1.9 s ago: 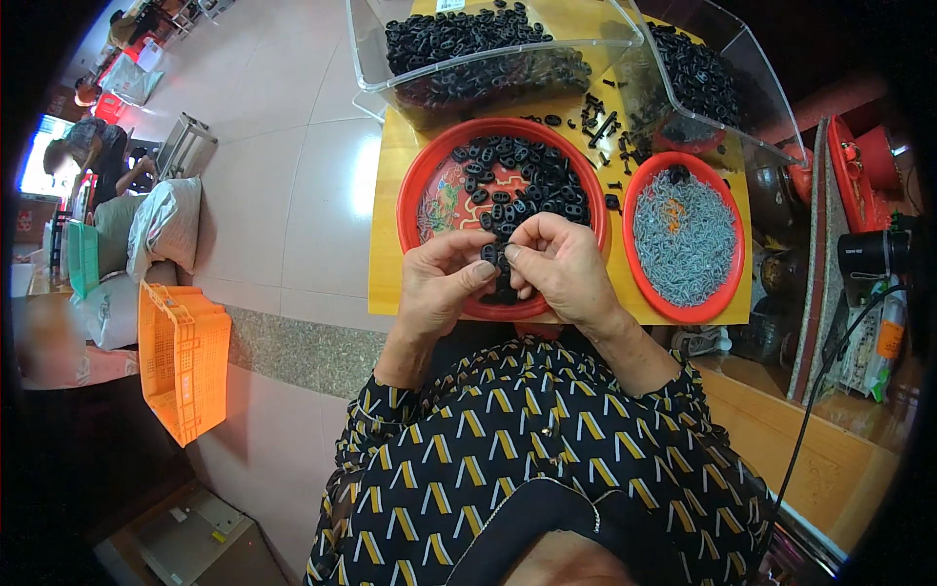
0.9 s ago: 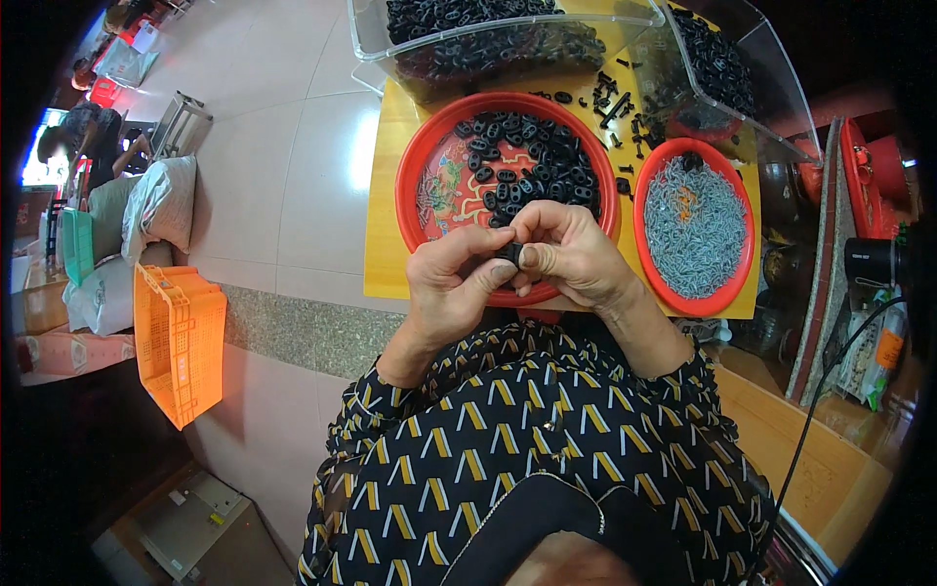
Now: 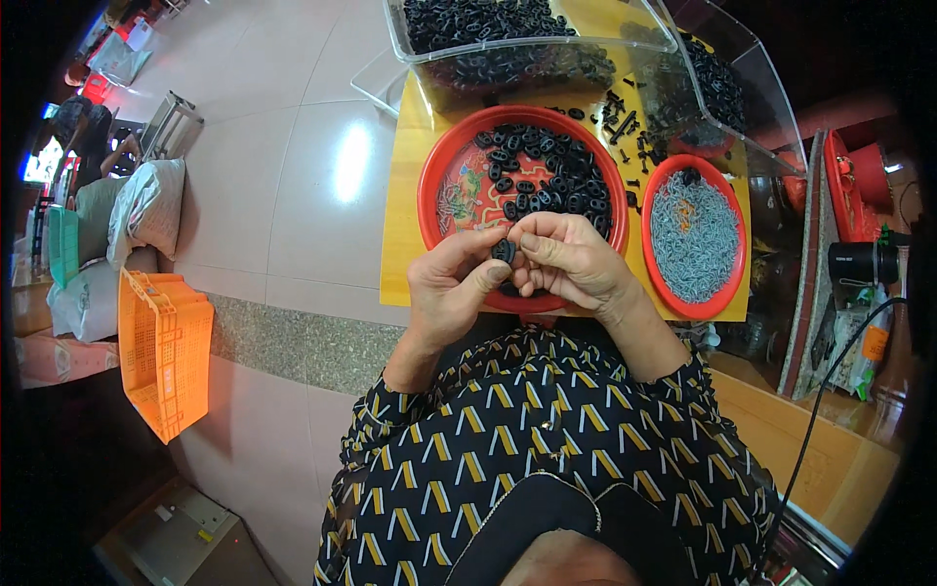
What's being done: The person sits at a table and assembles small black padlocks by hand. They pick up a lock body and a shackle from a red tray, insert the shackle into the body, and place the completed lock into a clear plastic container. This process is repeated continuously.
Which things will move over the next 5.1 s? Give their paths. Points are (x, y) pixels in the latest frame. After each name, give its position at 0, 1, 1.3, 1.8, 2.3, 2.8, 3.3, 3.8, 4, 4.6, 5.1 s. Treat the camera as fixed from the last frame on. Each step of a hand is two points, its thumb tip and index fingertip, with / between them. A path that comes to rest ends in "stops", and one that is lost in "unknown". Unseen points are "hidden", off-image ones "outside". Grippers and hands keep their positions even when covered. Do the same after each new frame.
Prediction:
black oval lock body: (504, 252) (508, 279) (510, 264) hidden hidden hidden hidden hidden hidden hidden hidden
small black shackle: hidden hidden hidden hidden hidden hidden hidden (553, 233) (553, 233) (535, 248) (526, 250)
left hand: (503, 266)/(501, 228) (505, 286)/(507, 260) (510, 276)/(508, 243) (486, 271)/(471, 226) (457, 261)/(448, 236) (462, 239)/(465, 224) (478, 243)/(481, 238) (483, 233)/(487, 220) (488, 223)/(491, 216) (502, 242)/(507, 237) (501, 250)/(509, 240)
right hand: (529, 236)/(514, 242) (520, 263)/(516, 268) (530, 246)/(518, 255) (685, 131)/(671, 130) (576, 183)/(578, 178) (545, 184)/(535, 171) (550, 192)/(542, 178) (558, 234)/(556, 229) (557, 231)/(553, 224) (541, 253)/(538, 238) (533, 255)/(533, 241)

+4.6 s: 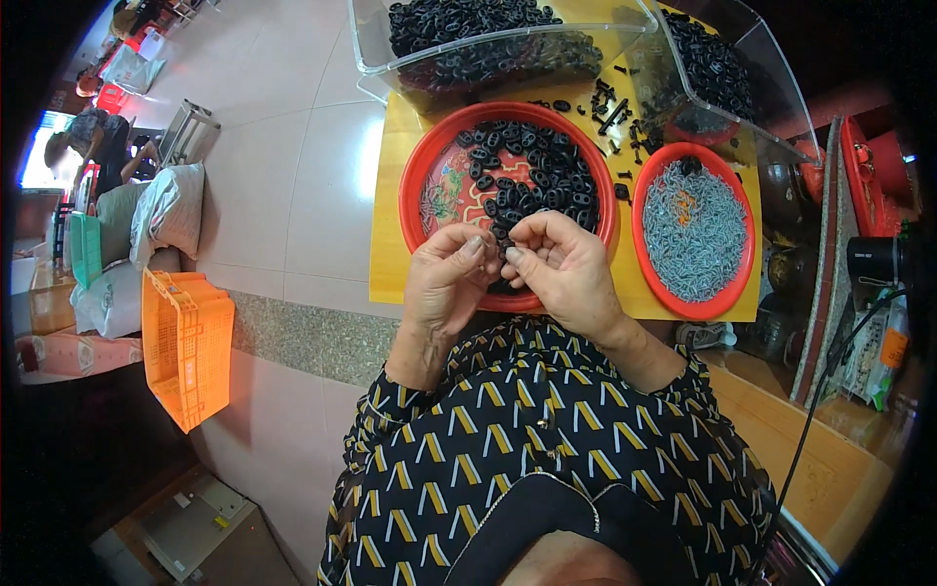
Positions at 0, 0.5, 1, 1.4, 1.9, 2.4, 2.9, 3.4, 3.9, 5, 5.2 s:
small black shackle: (508, 246) (500, 248) (503, 252) (510, 242) (536, 224) (538, 228) (518, 228) (514, 243) (515, 253) stops
black oval lock body: hidden hidden hidden hidden hidden hidden (507, 246) (492, 249) stops
left hand: (474, 241)/(481, 235) (474, 249)/(482, 239) (490, 251)/(493, 248) (501, 245)/(505, 237) (471, 172)/(464, 167) (480, 204)/(477, 192) (502, 255)/(507, 240) (489, 257)/(493, 231) (490, 263)/(491, 235) (493, 262)/(491, 231) (497, 269)/(496, 234)
right hand: (514, 251)/(512, 236) (507, 253)/(507, 239) (509, 258)/(508, 249) (517, 249)/(517, 242) (540, 228)/(540, 220) (544, 233)/(536, 224) (532, 228)/(522, 220) (525, 245)/(518, 241) (521, 255)/(522, 251) stops

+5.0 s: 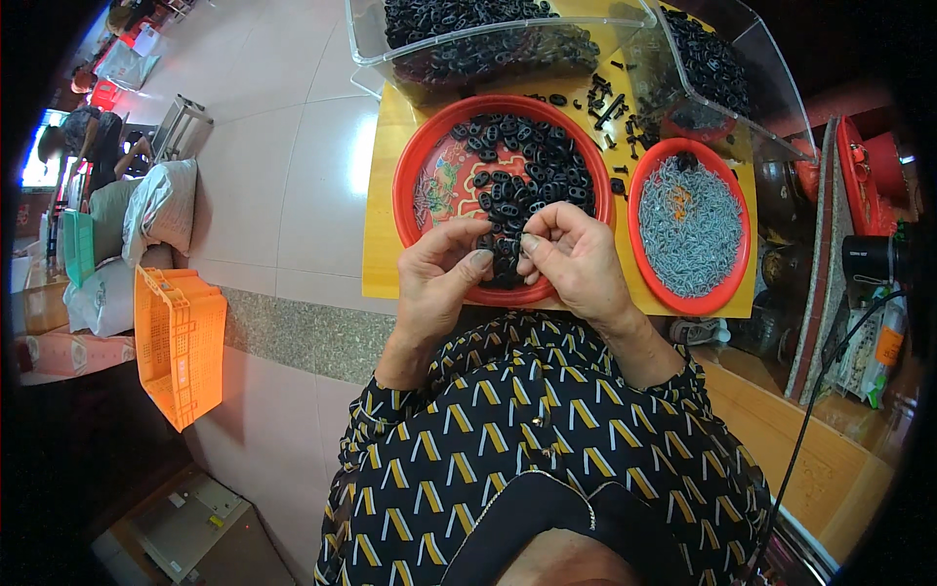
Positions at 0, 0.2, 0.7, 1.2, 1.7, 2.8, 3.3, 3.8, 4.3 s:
black oval lock body: (485, 243) (490, 247) (496, 252) (501, 251) (502, 257) (494, 247) stops
left hand: (489, 256)/(486, 224) (493, 263)/(492, 228) (499, 266)/(497, 234) (501, 266)/(499, 237) (501, 266)/(502, 238) (495, 260)/(494, 232) stops

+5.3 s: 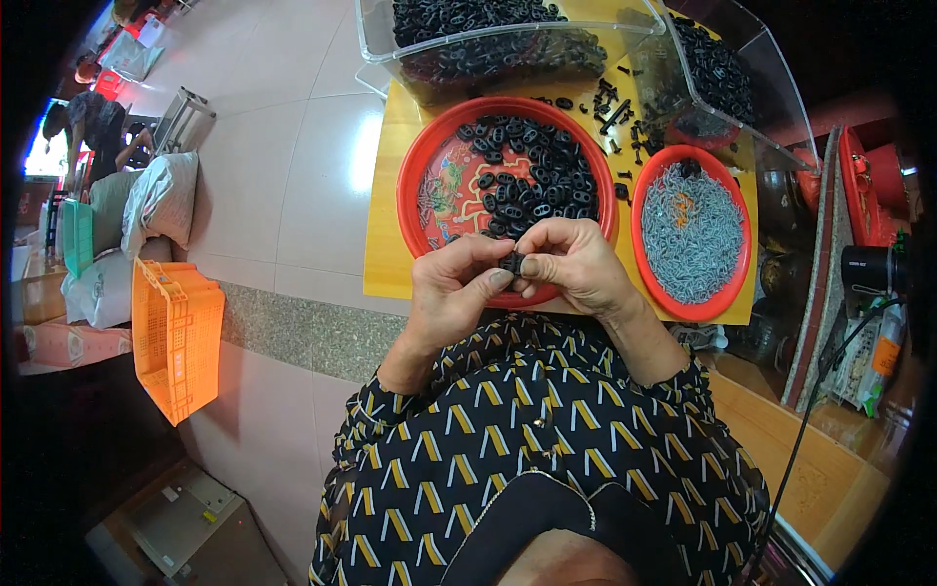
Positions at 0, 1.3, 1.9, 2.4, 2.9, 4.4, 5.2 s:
left hand: (505, 274)/(510, 247) (488, 256)/(486, 226) (454, 245)/(451, 222) (454, 247)/(451, 221) (455, 246)/(452, 225) (483, 237)/(497, 216) (489, 232)/(501, 204)
right hand: (526, 262)/(521, 255) (668, 120)/(660, 126) (503, 236)/(501, 226) (756, 73)/(759, 59) (576, 222)/(581, 187) (572, 199)/(563, 193) (572, 170)/(562, 160)

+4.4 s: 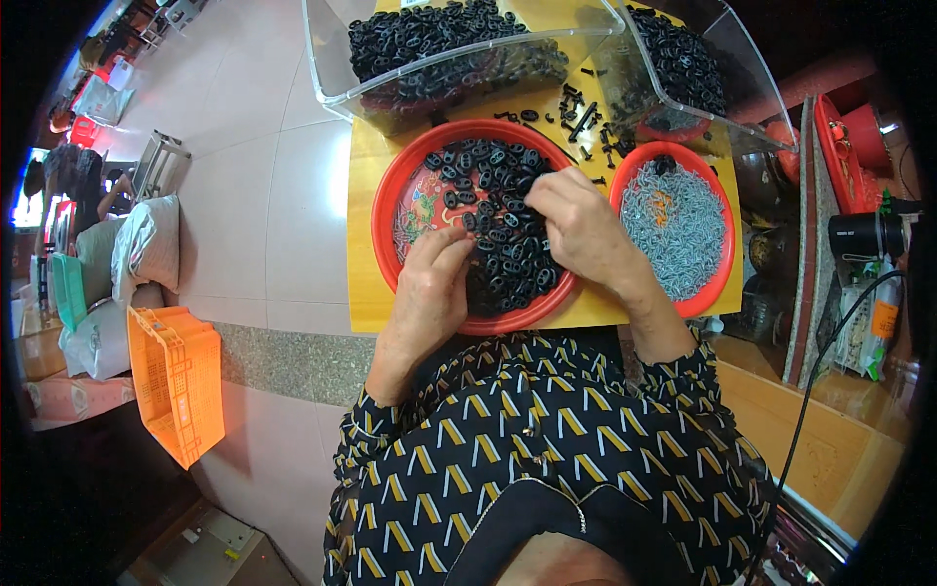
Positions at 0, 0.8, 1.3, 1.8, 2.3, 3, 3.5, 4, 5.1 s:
black oval lock piece: hidden hidden hidden hidden hidden (454, 166) (448, 192) (489, 206) hidden
left hand: (461, 264)/(472, 241) (465, 258)/(474, 229) (471, 239)/(489, 209) (457, 249)/(464, 227) (441, 203)/(445, 185) (442, 189)/(439, 171) (445, 200)/(445, 188) (494, 228)/(492, 207) (456, 178)/(460, 167)
right hand: (545, 215)/(535, 209) (542, 185)/(530, 176) (525, 186)/(511, 169) (557, 209)/(548, 190) (576, 234)/(573, 214) (472, 188)/(474, 166) (476, 187)/(472, 172) (498, 209)/(490, 202) (554, 172)/(553, 162)

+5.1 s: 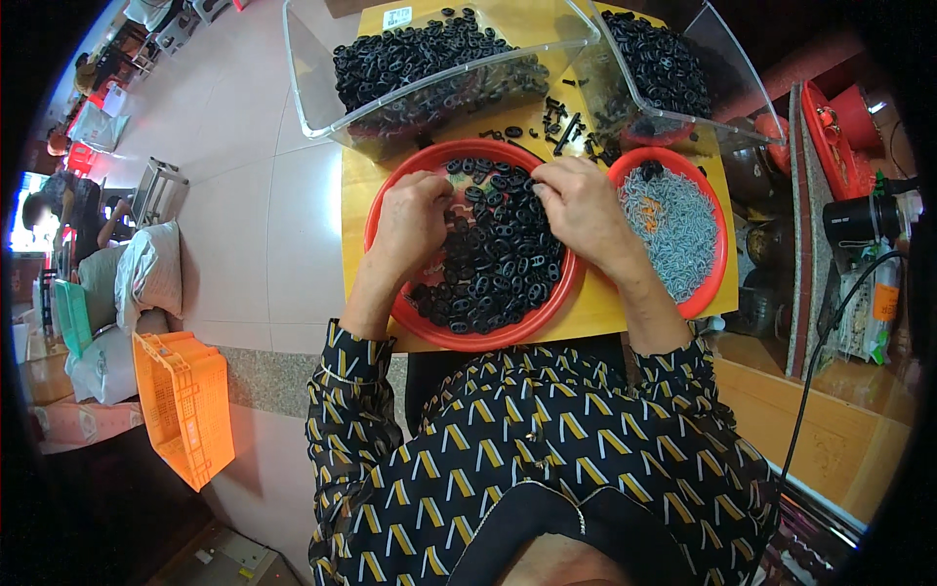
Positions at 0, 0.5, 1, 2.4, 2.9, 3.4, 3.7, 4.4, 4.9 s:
small black lock part: hidden hidden hidden hidden (498, 289) (496, 297) (490, 290) (526, 260) hidden
left hand: (444, 200)/(448, 189) (417, 237)/(416, 222) (432, 269)/(427, 258) (502, 309)/(506, 300) (487, 294)/(495, 286) (485, 298)/(486, 293) (478, 293)/(483, 293) (483, 300)/(484, 289) (419, 260)/(419, 252)
right hand: (539, 188)/(537, 178) (503, 201)/(486, 189) (649, 99)/(649, 93) (670, 123)/(670, 103) (506, 285)/(499, 277) (502, 289)/(493, 293) (501, 284)/(495, 293) (524, 267)/(525, 270) (514, 211)/(509, 199)

